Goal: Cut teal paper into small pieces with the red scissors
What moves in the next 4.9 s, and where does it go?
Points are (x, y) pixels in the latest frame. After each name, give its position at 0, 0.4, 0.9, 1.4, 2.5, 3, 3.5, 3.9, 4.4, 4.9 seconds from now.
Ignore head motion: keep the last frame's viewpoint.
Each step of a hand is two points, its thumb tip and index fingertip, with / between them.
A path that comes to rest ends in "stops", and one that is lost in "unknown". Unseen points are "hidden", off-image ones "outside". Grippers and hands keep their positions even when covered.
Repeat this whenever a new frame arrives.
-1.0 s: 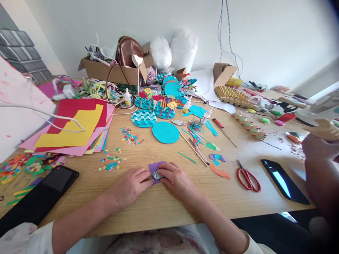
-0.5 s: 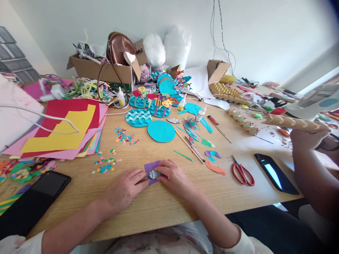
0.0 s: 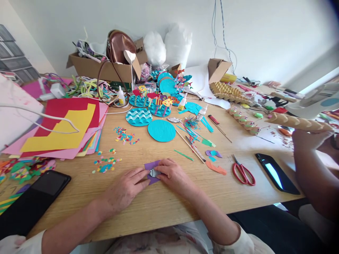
clear pen with black ends: (196, 148) (196, 148) (196, 148) (196, 148) (196, 148) (196, 148) (196, 148) (196, 148) (206, 159) (205, 201)
left hand: (143, 186)/(152, 181) (142, 185)/(151, 182) (140, 185)/(152, 182) (151, 177)/(158, 179) (154, 181)/(156, 177) (155, 181)/(158, 178) (157, 180)/(159, 178) (156, 176)/(159, 177) (156, 173)/(158, 177) (157, 172)/(159, 176)
right hand: (156, 176)/(153, 174) (168, 169)/(163, 164) (159, 171)/(154, 173) (160, 172)/(155, 175) (163, 171)/(157, 172) (163, 172)/(158, 173) (185, 151)/(182, 152) (194, 144)/(193, 144) (204, 147)/(198, 145) (188, 171)/(186, 173)

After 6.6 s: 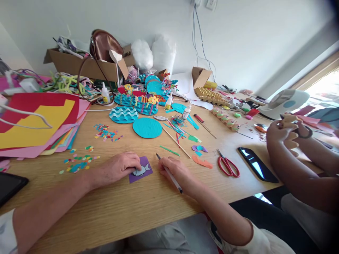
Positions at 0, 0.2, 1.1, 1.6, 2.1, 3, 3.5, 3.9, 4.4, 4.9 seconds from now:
clear pen with black ends: (170, 174) (179, 164) (187, 158) (152, 169) (151, 168) (150, 169) (151, 169) (150, 170) stops
left hand: (138, 168)/(142, 174) (138, 169)/(142, 173) (138, 166)/(143, 171) (135, 167)/(136, 172) stops
right hand: (166, 170)/(162, 174) (173, 159)/(170, 161) (169, 155)/(164, 157) (139, 172)/(138, 174) stops

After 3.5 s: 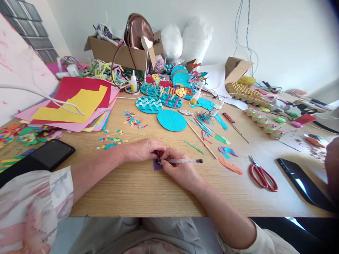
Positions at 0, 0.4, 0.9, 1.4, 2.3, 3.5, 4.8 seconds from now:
clear pen with black ends: (181, 161) (179, 162) (182, 162) (179, 163) (179, 163) (182, 166) (190, 167)
right hand: (164, 161)/(162, 163) (163, 162)/(161, 164) (164, 162)/(163, 165) (163, 162)/(161, 164) (163, 162)/(161, 164) (164, 164)/(163, 167) (172, 167)/(171, 169)

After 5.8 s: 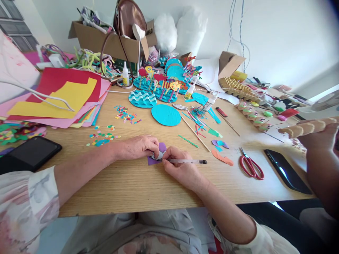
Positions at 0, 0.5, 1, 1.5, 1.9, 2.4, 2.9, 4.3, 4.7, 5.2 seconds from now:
clear pen with black ends: (183, 161) (183, 161) (184, 159) (183, 158) (182, 157) (184, 155) (186, 152) (187, 151) (189, 151) (190, 152)
left hand: (156, 153)/(155, 161) (156, 153)/(155, 161) (156, 153)/(155, 162) (158, 154)/(156, 163) (159, 155)/(160, 165) (159, 155)/(157, 164) (158, 155)/(155, 164) (160, 158)/(165, 163) (160, 158)/(166, 163) (162, 157)/(171, 161)
right hand: (165, 161)/(165, 163) (166, 161)/(165, 163) (168, 161)/(168, 163) (168, 161)/(167, 162) (169, 161)/(167, 162) (170, 157)/(170, 160) (171, 155)/(171, 158) (172, 155)/(172, 156) (176, 155)/(175, 157) (176, 154)/(176, 156)

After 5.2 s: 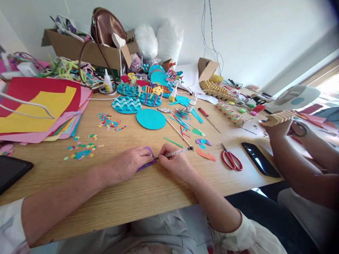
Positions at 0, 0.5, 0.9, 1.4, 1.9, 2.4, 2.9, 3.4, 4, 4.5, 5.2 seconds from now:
clear pen with black ends: (174, 153) (175, 153) (174, 153) (172, 153) (171, 152) (170, 151) (170, 151) (169, 150) (170, 149) (169, 148) (167, 149)
right hand: (161, 157)/(162, 159) (162, 157)/(162, 159) (161, 157)/(161, 159) (159, 156)/(159, 158) (158, 156)/(159, 158) (158, 154)/(158, 156) (158, 153)/(157, 155) (157, 153)/(157, 155) (158, 151)/(158, 153) (157, 151)/(157, 153) (154, 154)/(155, 156)

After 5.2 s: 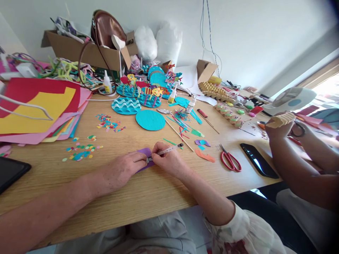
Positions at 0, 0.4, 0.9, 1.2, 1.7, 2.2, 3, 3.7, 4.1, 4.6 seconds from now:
clear pen with black ends: (166, 150) (166, 151) (162, 150) (162, 150) (163, 151) (162, 151) (158, 149) (161, 159) (161, 147) (160, 146)
left hand: (141, 166)/(153, 168) (139, 166)/(152, 168) (140, 168)/(150, 168) (139, 169)/(150, 168) (138, 169)/(152, 166) (139, 170)/(151, 167) (138, 171)/(149, 167) (140, 171)/(147, 166) (137, 172)/(145, 167) (136, 174)/(146, 167)
right hand: (153, 156)/(154, 157) (154, 156)/(153, 158) (151, 155)/(151, 156) (151, 154)/(150, 156) (151, 154)/(151, 156) (150, 153)/(150, 156) (146, 153)/(145, 156) (146, 156)/(144, 156) (147, 152)/(147, 154) (146, 153)/(145, 156)

